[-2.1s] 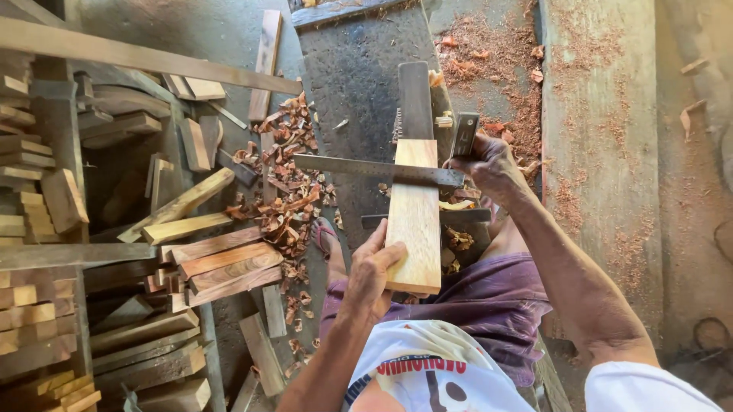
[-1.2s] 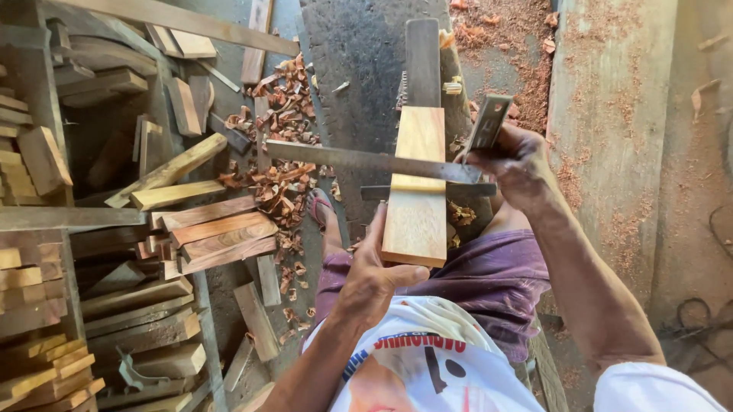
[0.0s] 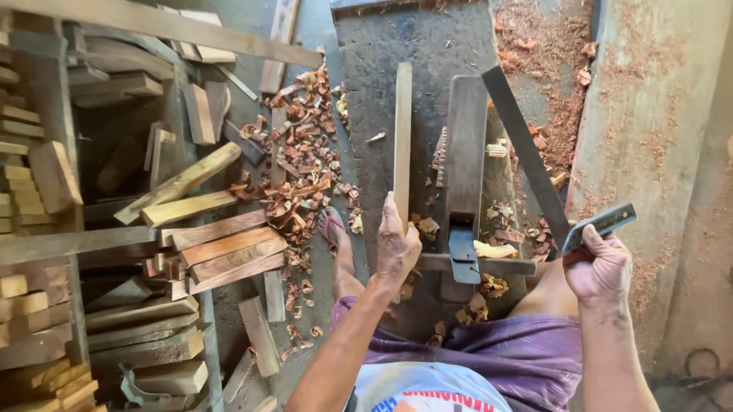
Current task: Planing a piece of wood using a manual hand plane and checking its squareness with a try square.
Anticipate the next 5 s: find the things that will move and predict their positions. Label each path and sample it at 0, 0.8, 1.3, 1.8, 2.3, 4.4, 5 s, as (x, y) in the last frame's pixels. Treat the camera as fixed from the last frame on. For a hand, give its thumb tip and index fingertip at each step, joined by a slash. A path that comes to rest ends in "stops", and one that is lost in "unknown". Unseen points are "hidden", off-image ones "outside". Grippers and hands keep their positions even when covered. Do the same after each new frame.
pale wooden block: (402, 154) (401, 156) (393, 149) (396, 160) (406, 165) (403, 103) (403, 103)
metal try square: (538, 177) outside outside outside stops
long wooden hand plane: (464, 189) (464, 189) (464, 189) (475, 214) (495, 334) (496, 195) (418, 86)
left hand: (407, 226)/(389, 192) (411, 236)/(386, 199) (402, 233)/(380, 197) (380, 206)/(392, 197) (335, 197)/(407, 187) (406, 118)/(374, 107) (419, 215)/(408, 192)
right hand: (590, 228)/(586, 223) outside (474, 43)/(458, 48) (470, 278)/(474, 236) (506, 382)/(511, 313) (506, 343)/(528, 289) (433, 258)/(444, 186)

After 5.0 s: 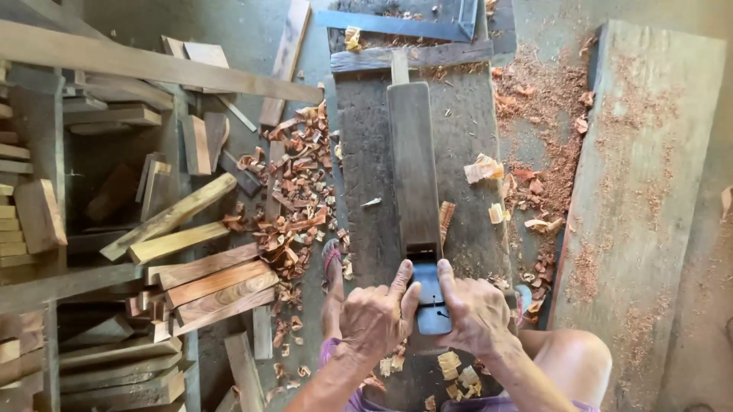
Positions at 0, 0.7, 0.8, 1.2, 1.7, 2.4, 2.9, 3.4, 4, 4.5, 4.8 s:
long wooden hand plane: (419, 212) (399, 41) (403, 64) (418, 229) (396, 28) (413, 211) (406, 30) (412, 121) (408, 95) (403, 18) (477, 155)
left hand: (417, 288)/(406, 260) (391, 72)/(383, 59) (393, 92)/(390, 78) (409, 301)/(406, 277) (383, 39)/(372, 40) (405, 285)/(401, 261) (382, 38)/(373, 44) (409, 167)/(396, 136) (398, 146)/(390, 123) (388, 41)/(392, 8) (341, 181)/(341, 161)
right hand: (429, 327)/(444, 254) (410, 130)/(426, 88) (410, 135)/(425, 100) (432, 343)/(445, 274) (384, 80)/(414, 43) (412, 337)/(444, 263) (398, 64)/(425, 46) (419, 207)/(439, 140) (411, 200)/(434, 132) (405, 75)/(421, 50) (466, 242)/(491, 208)

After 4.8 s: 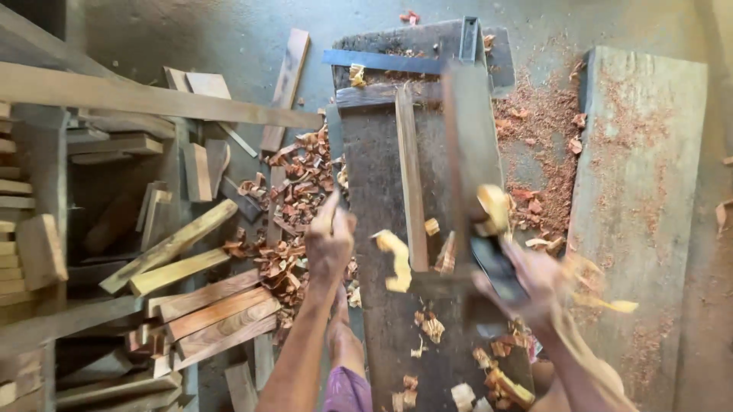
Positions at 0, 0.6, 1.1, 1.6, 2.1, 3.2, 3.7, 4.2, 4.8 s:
pale wooden block: (411, 177) (415, 209) (419, 259) (416, 250) (390, 182) hidden (390, 165) (390, 165) (273, 167)
metal try square: (412, 64) (412, 64) (412, 64) (412, 64) (412, 64) (412, 64) (412, 64) (412, 64) (383, 61)
long wooden hand plane: (479, 189) (490, 351) (496, 362) (496, 362) (497, 357) (398, 146) (407, 87) (458, 290) (454, 279)
left hand: (347, 214)/(346, 194) (423, 263)/(420, 247) (333, 259)/(416, 257) (335, 233)/(411, 231) (405, 235)/(378, 198) (398, 213)/(388, 194) (367, 108)/(361, 91) (429, 264)/(388, 230) (318, 295)/(329, 271)
right hand: (473, 275)/(496, 241) outside/(516, 395) outside/(516, 360) (605, 396)/(617, 362) outside/(534, 396) (407, 267)/(427, 191) (404, 158)/(432, 130) (482, 383)/(472, 341) (462, 62)/(453, 60)

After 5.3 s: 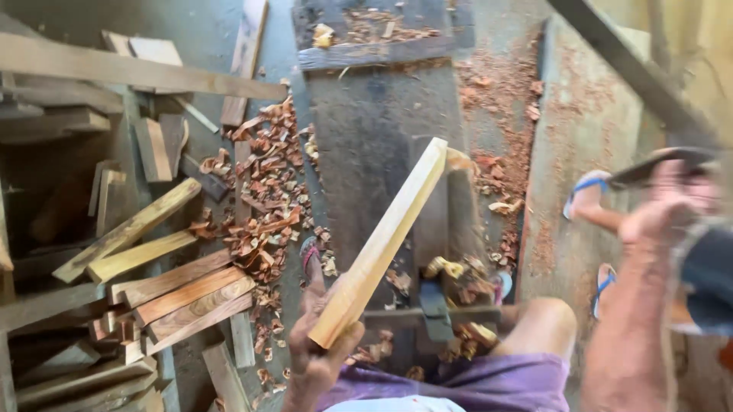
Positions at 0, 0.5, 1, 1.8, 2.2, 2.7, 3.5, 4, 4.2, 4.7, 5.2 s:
pale wooden block: (380, 243) outside outside outside (323, 189) (309, 131) (362, 141) (356, 101) (352, 80) stops
metal try square: (641, 80) (452, 187) (414, 198) (325, 274) (372, 32) (306, 62) stops
long wooden hand plane: (433, 246) (433, 246) (433, 246) (433, 246) (433, 246) (433, 246) (434, 254) (379, 199) (378, 212) (360, 120) (373, 202)
left hand: (355, 325)/(342, 284) (437, 390)/(423, 333) (453, 399)/(427, 342) (409, 317)/(376, 290) (373, 275)/(337, 244) (375, 244)/(345, 207) (379, 185)/(349, 170) (385, 279)/(370, 249) (384, 285)/(371, 263) (361, 161)/(350, 148) (373, 271)/(365, 252)
right hand: (658, 167)/(650, 169) (484, 211)/(488, 203) (456, 216)/(453, 206) (433, 270)/(424, 261) (448, 54)/(446, 57) (431, 18)/(426, 28) (430, 332)/(450, 285) (395, 293)/(408, 242) (404, 314)/(408, 252) (369, 196)/(384, 145) (394, 315)/(403, 248)

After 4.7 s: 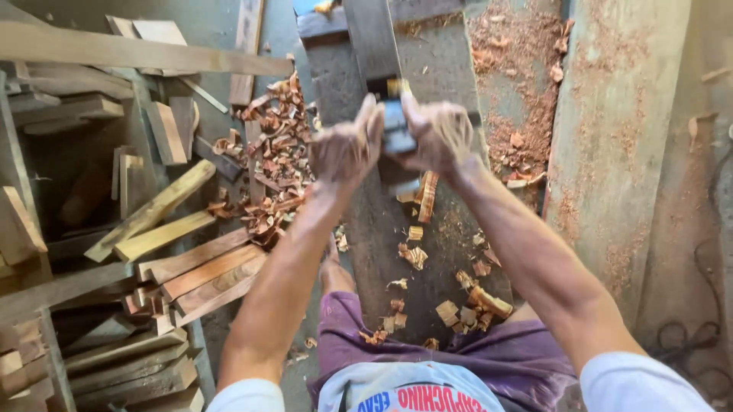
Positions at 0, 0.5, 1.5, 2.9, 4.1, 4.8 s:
pale wooden block: (367, 15) (367, 15) (367, 15) (367, 15) (340, 125) (447, 269)
metal try square: (315, 5) (315, 5) (315, 5) (315, 5) outside (471, 105)
long wooden hand plane: (381, 69) (394, 160) (383, 63) outside (440, 192) (440, 192)
left hand: (382, 117)/(370, 102) (393, 236)/(385, 216) (381, 122)/(374, 98) outside (332, 210)/(329, 189) (415, 306)/(395, 263)
right hand: (391, 156)/(409, 98) (413, 280)/(426, 212) (390, 164)/(414, 97) (373, 16)/outside outside (516, 180)/(522, 166)

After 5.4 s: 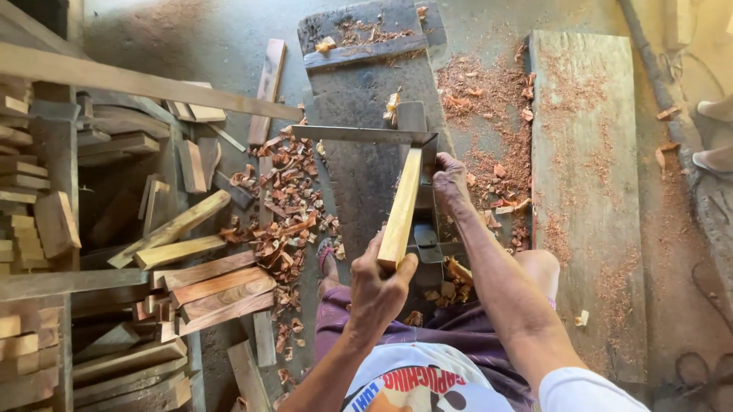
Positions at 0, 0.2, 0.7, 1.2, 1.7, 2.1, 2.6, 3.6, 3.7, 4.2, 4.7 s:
pale wooden block: (401, 207) (401, 204) (411, 195) (416, 195) (417, 189) (358, 171) (355, 133) (363, 107) (363, 107) hidden hidden
metal try square: (378, 135) (379, 137) (354, 188) (353, 214) (355, 201) (404, 106) (366, 29) (323, 48) stops
long wooden hand plane: (424, 200) (424, 200) (424, 200) (424, 200) (424, 200) (424, 200) (424, 200) (415, 180) (388, 170) (375, 154) (362, 90)
left hand: (410, 256)/(391, 223) (413, 248)/(392, 217) (443, 241)/(417, 225) (457, 244)/(424, 237) (462, 247)/(449, 230) (376, 223)/(350, 196) (378, 215)/(350, 179) (372, 226)/(370, 210) (380, 222)/(371, 200) (378, 210)/(368, 196) (359, 127)/(354, 121)
right hand: (436, 172)/(424, 161) (437, 171)/(423, 160) (435, 220)/(429, 214) (446, 257)/(438, 242) (439, 258)/(437, 241) (468, 132)/(463, 130) (424, 18)/(422, 22) (413, 258)/(436, 210) (395, 248)/(417, 200) (392, 252)/(403, 193) (377, 177)/(386, 117)

